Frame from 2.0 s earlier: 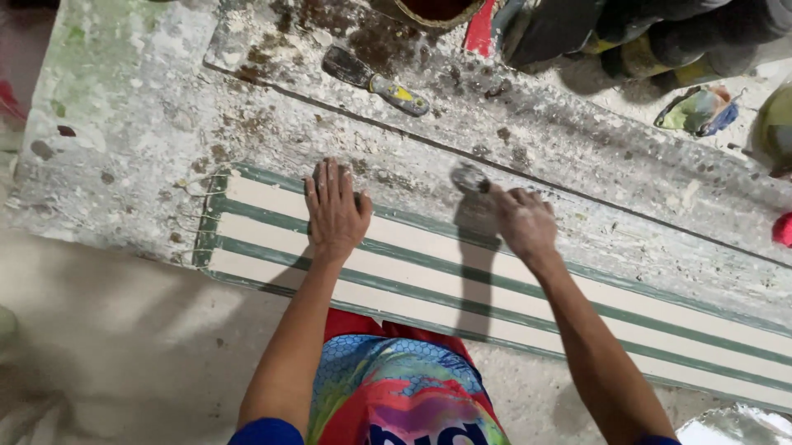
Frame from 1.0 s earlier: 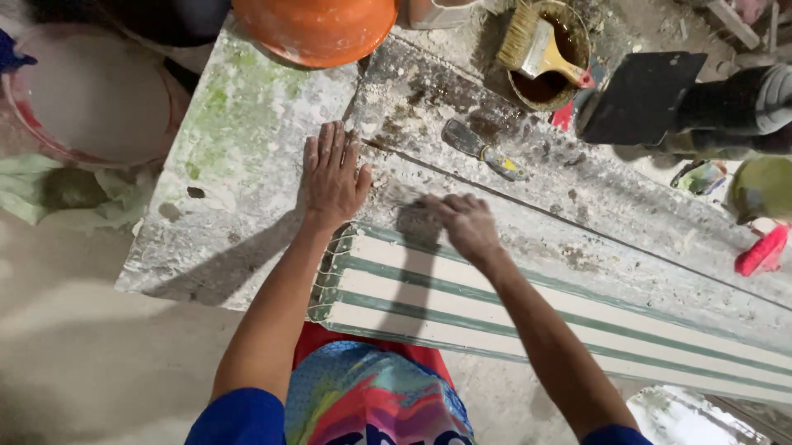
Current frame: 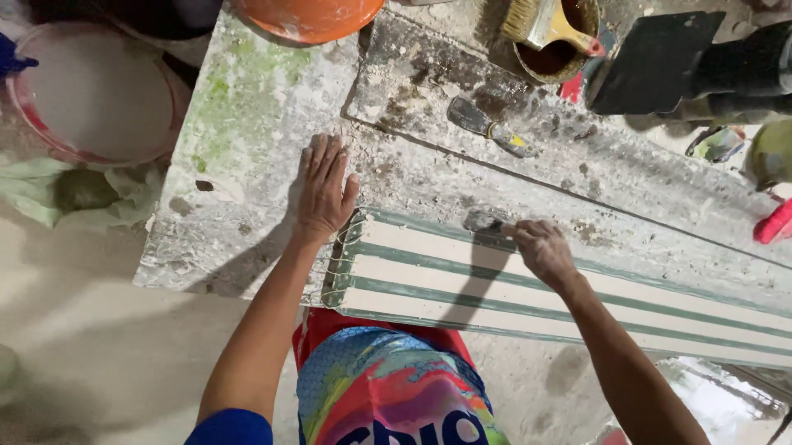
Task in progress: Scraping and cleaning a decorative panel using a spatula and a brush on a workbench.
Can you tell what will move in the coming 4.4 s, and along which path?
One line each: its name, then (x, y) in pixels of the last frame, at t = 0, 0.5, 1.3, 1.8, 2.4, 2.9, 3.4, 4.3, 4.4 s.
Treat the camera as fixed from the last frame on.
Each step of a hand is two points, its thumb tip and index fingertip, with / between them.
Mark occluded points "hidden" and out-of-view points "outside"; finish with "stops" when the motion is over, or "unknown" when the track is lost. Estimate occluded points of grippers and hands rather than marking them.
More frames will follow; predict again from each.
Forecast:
plaster-caked spatula with red and yellow handle: (505, 229) (408, 194) (529, 212) (589, 243) (669, 253) (694, 266) (680, 276) (749, 276) (740, 274)
left hand: (356, 173)/(347, 148) (375, 188)/(369, 198) (523, 216)/(526, 206) (585, 244)/(588, 238) (663, 253)/(664, 248) (691, 266)/(688, 260) (675, 278)/(679, 273) (743, 275)/(747, 273) (737, 273)/(741, 271)
right hand: (511, 237)/(506, 232) (408, 214)/(413, 205) (531, 321)/(531, 309) (607, 363)/(604, 357) (607, 392)/(602, 386) (623, 408)/(618, 401) (640, 403)/(635, 396) (730, 379)/(722, 373) (734, 381)/(724, 377)

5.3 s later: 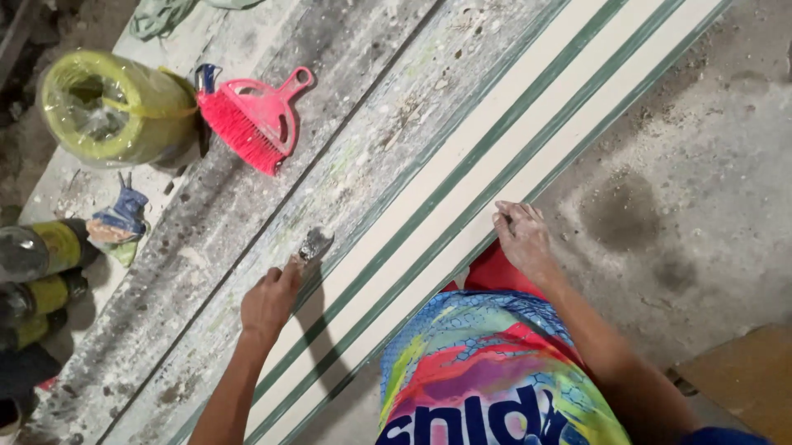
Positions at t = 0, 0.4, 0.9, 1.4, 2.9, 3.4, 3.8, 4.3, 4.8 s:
plaster-caked spatula with red and yellow handle: (303, 257) (385, 150) (307, 195) (347, 174) outside (486, 39) outside outside outside
left hand: (295, 272)/(295, 258) (373, 166)/(371, 155) (301, 209)/(299, 203) (336, 187)/(337, 175) outside (483, 55)/(480, 32) outside outside outside
right hand: (493, 216)/(497, 209) (499, 204)/(500, 197) (524, 227)/(524, 220) (491, 184)/(522, 158) (505, 153)/(536, 115) (621, 9)/outside (620, 13)/outside outside (623, 11)/outside

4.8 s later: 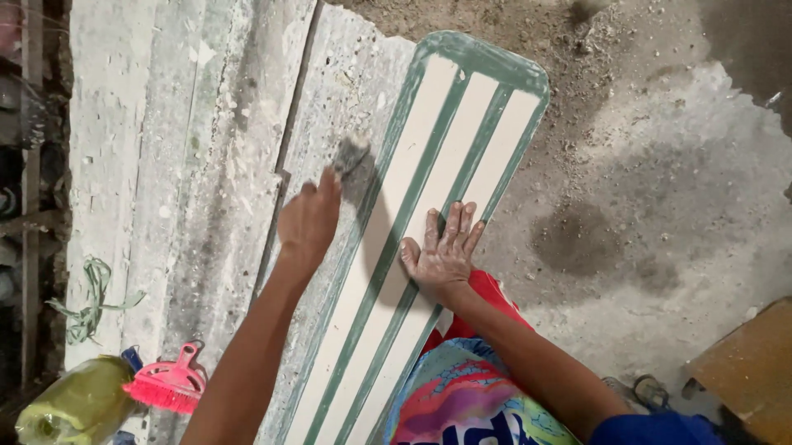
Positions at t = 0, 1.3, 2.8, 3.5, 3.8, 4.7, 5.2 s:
plaster-caked spatula with red and yellow handle: (337, 173) (308, 129) (342, 65) (442, 96) (435, 101) (454, 73) (460, 74)
left hand: (337, 187)/(326, 171) (308, 142)/(299, 142) (334, 62)/(341, 92) (422, 260)/(388, 228) (419, 290)/(374, 246) stops
right hand: (400, 244)/(432, 209) (403, 241)/(431, 209) (404, 243)/(432, 212) (433, 118)/(439, 94) (443, 110)/(441, 95) (448, 93)/(455, 77) (448, 94)/(458, 77)

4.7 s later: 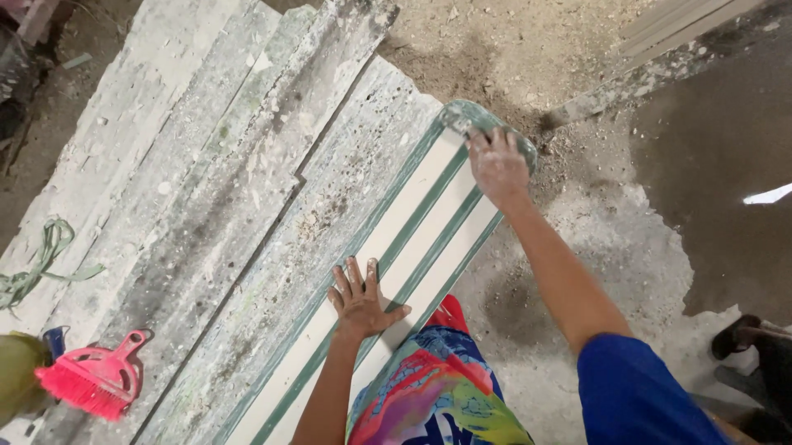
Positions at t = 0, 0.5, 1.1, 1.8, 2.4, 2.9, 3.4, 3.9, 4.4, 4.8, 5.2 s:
plaster-caked spatula with red and yellow handle: (473, 135) (476, 137) (454, 139) (468, 146) (522, 132) (569, 185) (547, 165) (506, 183) (510, 184) (562, 189) (558, 185)
right hand: (466, 147)/(471, 138) (464, 149)/(472, 139) (448, 154)/(457, 138) (460, 158)/(469, 149) (525, 147)/(531, 131) (555, 187)/(570, 182) (541, 181)/(548, 176) (496, 196)/(504, 183) (498, 197)/(508, 184) (560, 203)/(562, 198) (565, 202)/(553, 186)

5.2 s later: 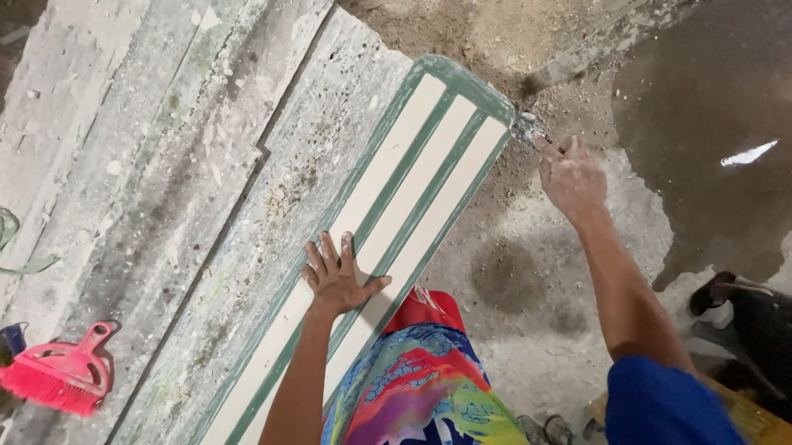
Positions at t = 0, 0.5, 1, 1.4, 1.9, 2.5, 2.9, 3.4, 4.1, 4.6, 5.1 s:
plaster-caked spatula with red and yellow handle: (540, 141) (532, 133) (526, 134) (542, 139) (530, 150) (558, 146) (488, 99) (434, 188) (273, 362) (275, 370) (281, 358)
left hand: (388, 278)/(346, 233) (388, 277)/(347, 232) (388, 278)/(345, 233) (389, 277)/(346, 232) (391, 278)/(345, 232) (389, 280)/(346, 232) (378, 284)/(341, 245) (245, 426)/outside (245, 424)/(210, 436) (246, 430)/(221, 427) (242, 433)/(216, 432)
right hand: (547, 159)/(535, 142) (544, 152)/(529, 135) (536, 148)/(521, 132) (548, 154)/(537, 139) (535, 164)/(535, 147) (566, 140)/(559, 153) (496, 85)/(484, 100) (435, 189)/(436, 183) (277, 378)/(284, 357) (282, 383)/(279, 361) (288, 372)/(282, 350)

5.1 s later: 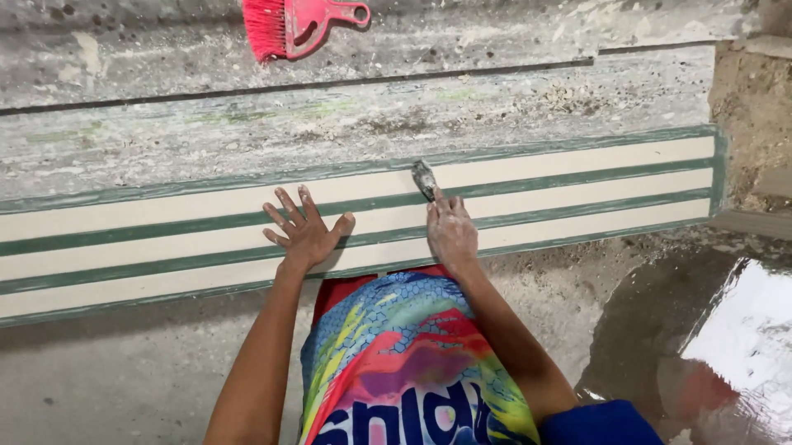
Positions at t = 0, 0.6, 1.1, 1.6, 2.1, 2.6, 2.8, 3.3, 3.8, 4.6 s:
plaster-caked spatula with red and yellow handle: (433, 194) (465, 188) (459, 195) (503, 174) (435, 191) (480, 181) (473, 185) (368, 190) (357, 200) (342, 204)
left hand: (351, 213)/(302, 192) (349, 215)/(303, 189) (354, 215)/(303, 189) (356, 216)/(302, 191) (356, 218)/(303, 190) (362, 224)/(337, 192) (309, 215)/(292, 191) (143, 226)/(107, 205) (150, 234)/(114, 208) (155, 246)/(113, 219)
right hand: (432, 209)/(436, 190) (457, 204)/(461, 185) (464, 204)/(469, 191) (499, 187)/(503, 185) (440, 204)/(440, 188) (476, 191)/(485, 180) (460, 194)/(477, 185) (355, 206)/(372, 202) (350, 209)/(366, 209) (335, 213)/(350, 202)

